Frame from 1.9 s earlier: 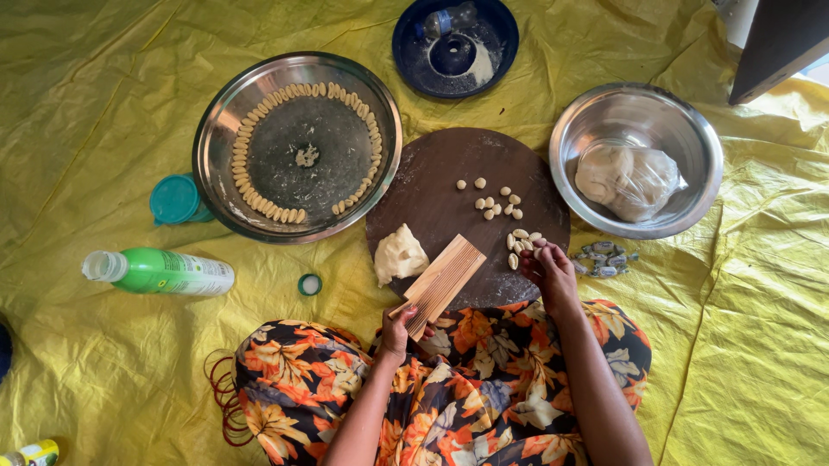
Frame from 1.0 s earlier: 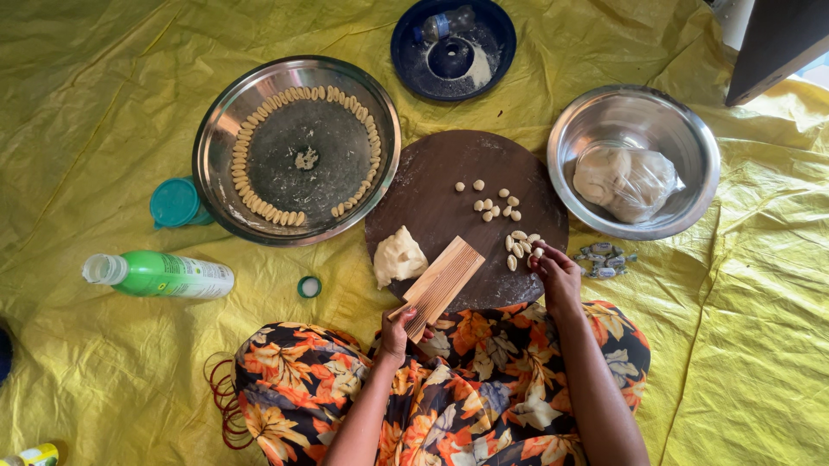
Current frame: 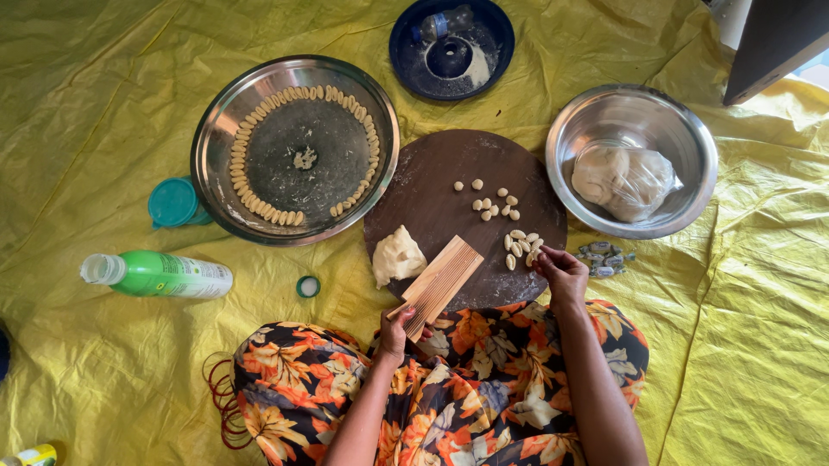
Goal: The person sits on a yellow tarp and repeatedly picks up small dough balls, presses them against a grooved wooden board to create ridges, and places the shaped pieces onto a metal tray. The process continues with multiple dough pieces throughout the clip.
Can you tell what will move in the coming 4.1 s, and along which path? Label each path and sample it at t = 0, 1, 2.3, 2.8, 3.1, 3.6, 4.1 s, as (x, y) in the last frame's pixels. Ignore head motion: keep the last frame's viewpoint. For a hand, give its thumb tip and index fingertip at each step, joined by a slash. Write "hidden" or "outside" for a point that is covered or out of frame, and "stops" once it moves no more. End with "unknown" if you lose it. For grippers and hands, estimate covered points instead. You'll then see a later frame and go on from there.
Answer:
small dough piece: (538, 254) (543, 255) (538, 253) (537, 251) (536, 258) (491, 278) hidden
right hand: (542, 256)/(542, 248) (550, 253)/(548, 248) (545, 253)/(536, 242) (544, 256)/(536, 243) (544, 252)/(540, 241) (485, 276)/(484, 267) (421, 276)/(432, 274)

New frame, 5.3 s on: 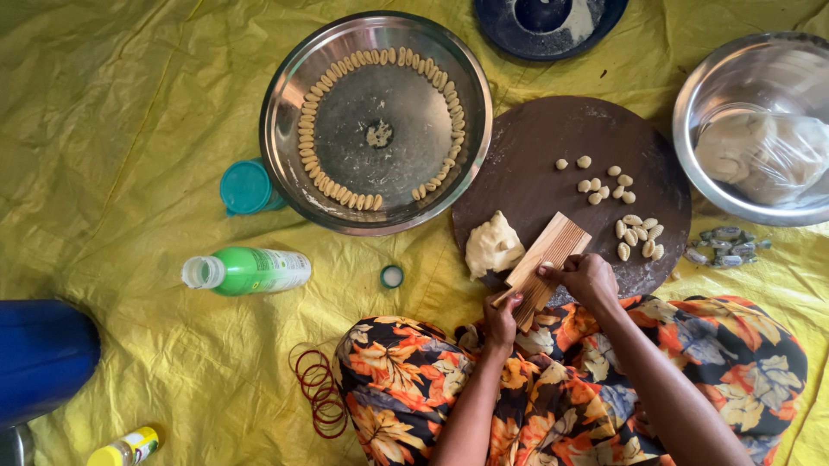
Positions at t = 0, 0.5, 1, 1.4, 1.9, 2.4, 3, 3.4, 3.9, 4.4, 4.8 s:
grooved wooden board: (544, 265) (546, 265) (546, 267) (540, 270) (539, 266) (549, 278) (561, 281) (557, 277) (541, 267) (549, 270) (549, 267)
small dough piece: (545, 268) (548, 266) (553, 261) (553, 255) (557, 249) (572, 261) (604, 255) (627, 248) (626, 245) stops
left hand: (509, 294)/(520, 293) (516, 296)/(525, 297) (520, 296)/(528, 303) (512, 297)/(521, 298) (507, 293)/(516, 291) (522, 300)/(531, 303) (530, 305)/(539, 305) (525, 301)/(537, 302) (511, 292)/(527, 295) stops
right hand: (540, 272)/(572, 286) (545, 263)/(573, 285) (552, 255)/(576, 278) (552, 250)/(571, 268) (560, 245)/(571, 257) (593, 243)/(598, 246) (588, 260)/(613, 252) (638, 245)/(649, 242) (612, 226)/(620, 221) (620, 203)/(618, 176) (645, 199)/(648, 175)

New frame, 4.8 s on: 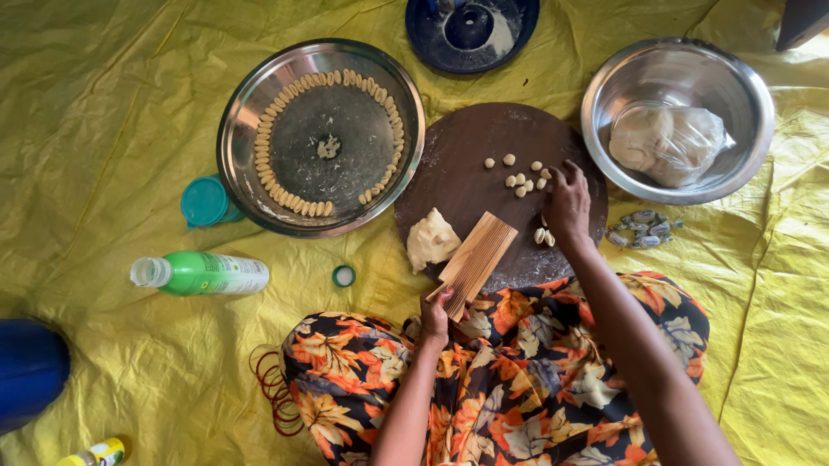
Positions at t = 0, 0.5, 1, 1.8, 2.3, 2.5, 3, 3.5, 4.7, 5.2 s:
small dough piece: (551, 186) (579, 237) (579, 233) (577, 229) (587, 235) (584, 229) stops
right hand: (553, 196)/(551, 175) (583, 236)/(583, 226) (579, 232)/(572, 226) (591, 227)/(577, 216) (584, 234)/(581, 226) (586, 233)/(582, 220) (590, 231)/(588, 216) (592, 229)/(591, 220) (592, 227)/(582, 224) (592, 231)/(592, 220)

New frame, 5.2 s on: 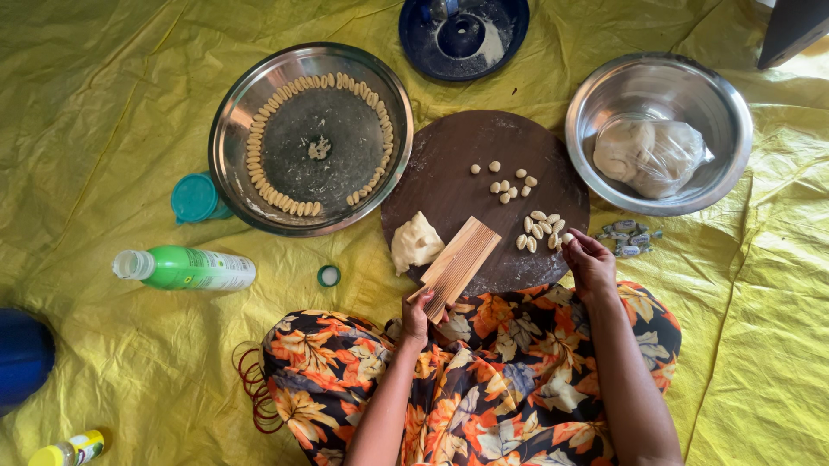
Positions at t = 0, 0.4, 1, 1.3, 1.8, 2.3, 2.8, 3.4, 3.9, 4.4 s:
small dough piece: (567, 238) (569, 236) (570, 237) (569, 237) (564, 235) (572, 240) (567, 241) (560, 242) (557, 245) (537, 258)
left hand: (428, 289)/(445, 294) (429, 290)/(445, 293) (428, 290)/(446, 294) (429, 290)/(446, 294) (429, 290)/(445, 294) (430, 290)/(446, 294) (429, 290)/(445, 294) (430, 291)/(446, 295) (430, 292)/(445, 295) (443, 300)/(457, 303)
right hand: (573, 241)/(573, 231) (576, 239)/(575, 227) (575, 237)/(569, 228) (576, 236)/(569, 228) (573, 238)/(568, 227) (571, 241)/(568, 230) (569, 241)/(565, 231) (571, 240)/(561, 233) (569, 242)/(560, 228) (536, 258)/(530, 254)

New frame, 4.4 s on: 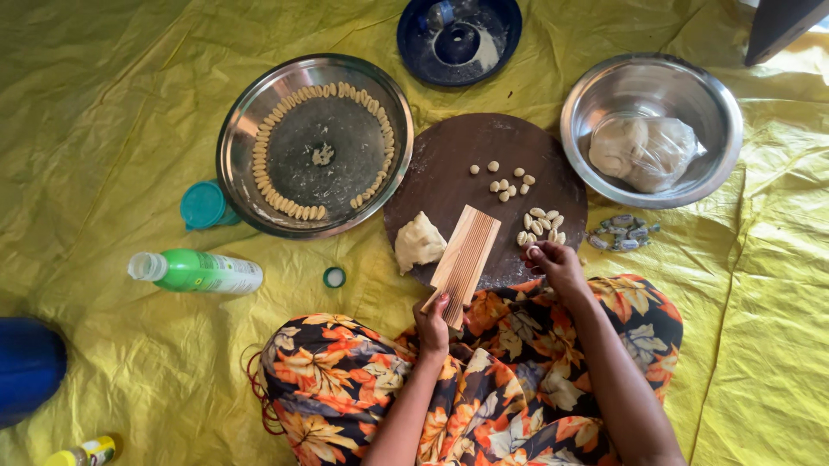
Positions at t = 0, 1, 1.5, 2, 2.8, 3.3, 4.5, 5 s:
small dough piece: (534, 251) (479, 258) (452, 262) (455, 262) (455, 258) (458, 254) (468, 241) (471, 245)
left hand: (442, 294)/(456, 297) (424, 292)/(431, 290) stops
right hand: (533, 251)/(527, 247) (447, 259)/(453, 255) (449, 270)/(465, 265) (448, 269)/(475, 276) (452, 257)/(476, 275) (457, 250)/(478, 269) (467, 235)/(485, 250) (490, 223)/(487, 233)

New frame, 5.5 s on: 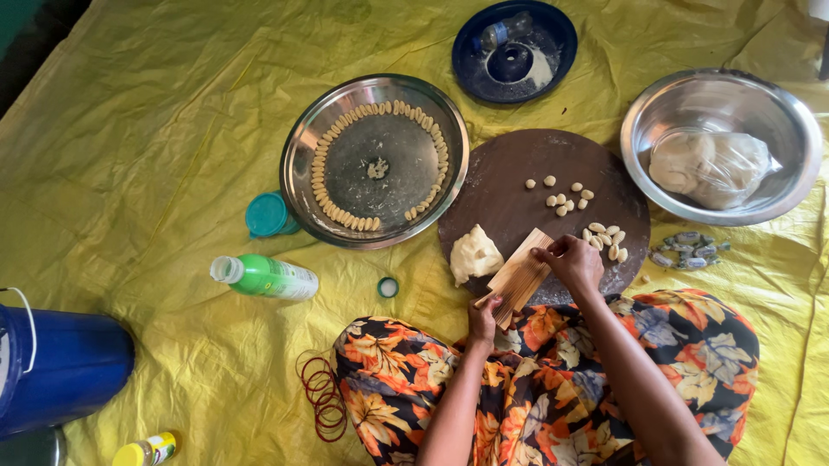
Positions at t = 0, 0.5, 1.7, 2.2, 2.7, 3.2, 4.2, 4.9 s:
small dough piece: (538, 254) (562, 241) (577, 223) stops
small dough piece: (561, 210) (561, 210) (636, 245) (612, 251) (605, 244) (608, 241) (606, 247) (607, 238)
right hand: (537, 251)/(554, 254) (571, 240)/(579, 227) (630, 243)/(625, 231) (605, 248)/(603, 241) (607, 245)/(602, 231) (607, 250)/(608, 228) (608, 245)/(605, 236) (610, 240)/(609, 230)

